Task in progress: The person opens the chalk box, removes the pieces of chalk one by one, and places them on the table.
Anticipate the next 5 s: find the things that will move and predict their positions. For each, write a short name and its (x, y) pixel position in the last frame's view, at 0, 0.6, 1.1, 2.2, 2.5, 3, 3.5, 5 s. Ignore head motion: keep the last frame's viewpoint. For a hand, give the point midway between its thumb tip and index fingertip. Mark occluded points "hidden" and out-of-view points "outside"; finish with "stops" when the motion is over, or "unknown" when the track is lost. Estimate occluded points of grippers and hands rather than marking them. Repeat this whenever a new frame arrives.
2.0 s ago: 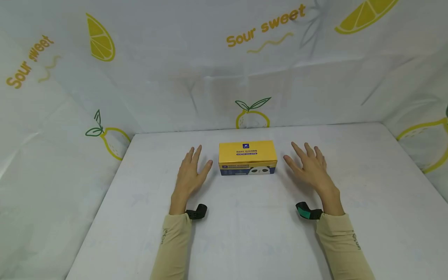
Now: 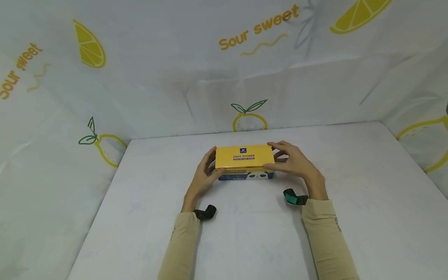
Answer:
right hand: (271, 156) (271, 156) (271, 154) (271, 157) (270, 156) (278, 141) (276, 137) (271, 155)

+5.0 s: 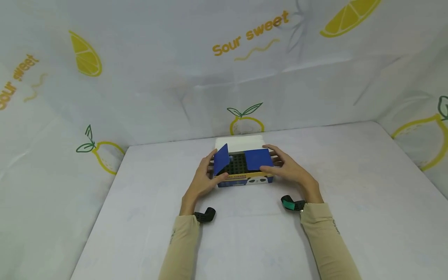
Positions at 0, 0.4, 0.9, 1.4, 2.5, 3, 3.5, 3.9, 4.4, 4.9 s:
left hand: (228, 161) (233, 149) (212, 150) (210, 169) (225, 162) stops
right hand: (268, 157) (268, 157) (268, 156) (268, 156) (259, 151) (280, 144) (290, 159) (281, 162) (280, 153) (246, 147)

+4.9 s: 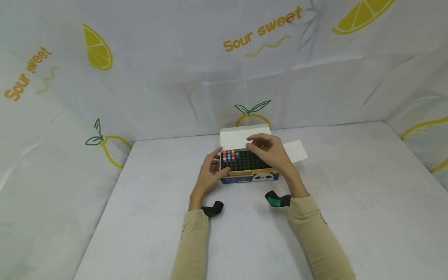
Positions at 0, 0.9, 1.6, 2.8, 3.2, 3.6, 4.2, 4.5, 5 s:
blue chalk stick: (237, 155) (237, 155) (246, 150) (288, 193) stops
right hand: (254, 144) (242, 155) (254, 144) (292, 182) (291, 183) (288, 185) (247, 158) (238, 155) (238, 157)

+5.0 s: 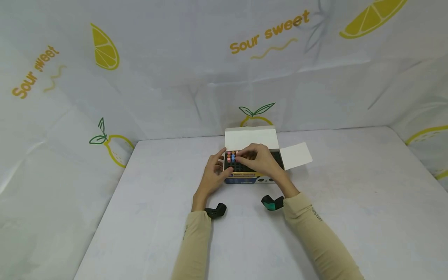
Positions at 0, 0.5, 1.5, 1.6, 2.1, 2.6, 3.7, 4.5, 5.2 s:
pink chalk stick: (237, 159) (237, 158) (237, 157) (237, 157) (237, 155) (243, 154) (292, 184) (302, 194) (301, 195)
right hand: (242, 159) (243, 161) (241, 158) (241, 157) (241, 152) (247, 149) (294, 178) (303, 185) (302, 186)

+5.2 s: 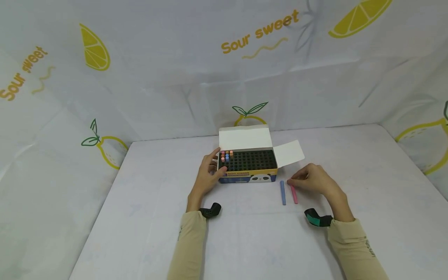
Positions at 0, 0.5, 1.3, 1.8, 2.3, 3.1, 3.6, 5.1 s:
orange chalk stick: (232, 154) (232, 154) (232, 154) (232, 154) (232, 154) (231, 155) (230, 154) (256, 161)
right hand: (295, 184) (295, 184) (315, 152) (277, 142) (240, 151) (236, 157) (234, 152) (262, 158)

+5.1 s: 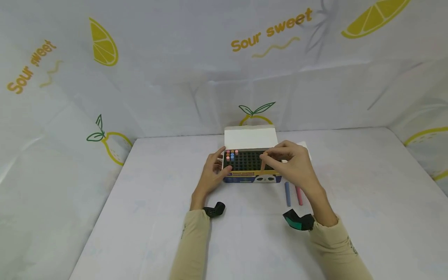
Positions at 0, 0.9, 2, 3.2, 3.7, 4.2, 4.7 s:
orange chalk stick: (263, 162) (307, 189) (310, 194) (310, 193) (309, 192) (309, 192) hidden
right hand: (269, 158) (311, 183) (309, 185) (311, 181) (325, 156) (309, 137) (266, 139)

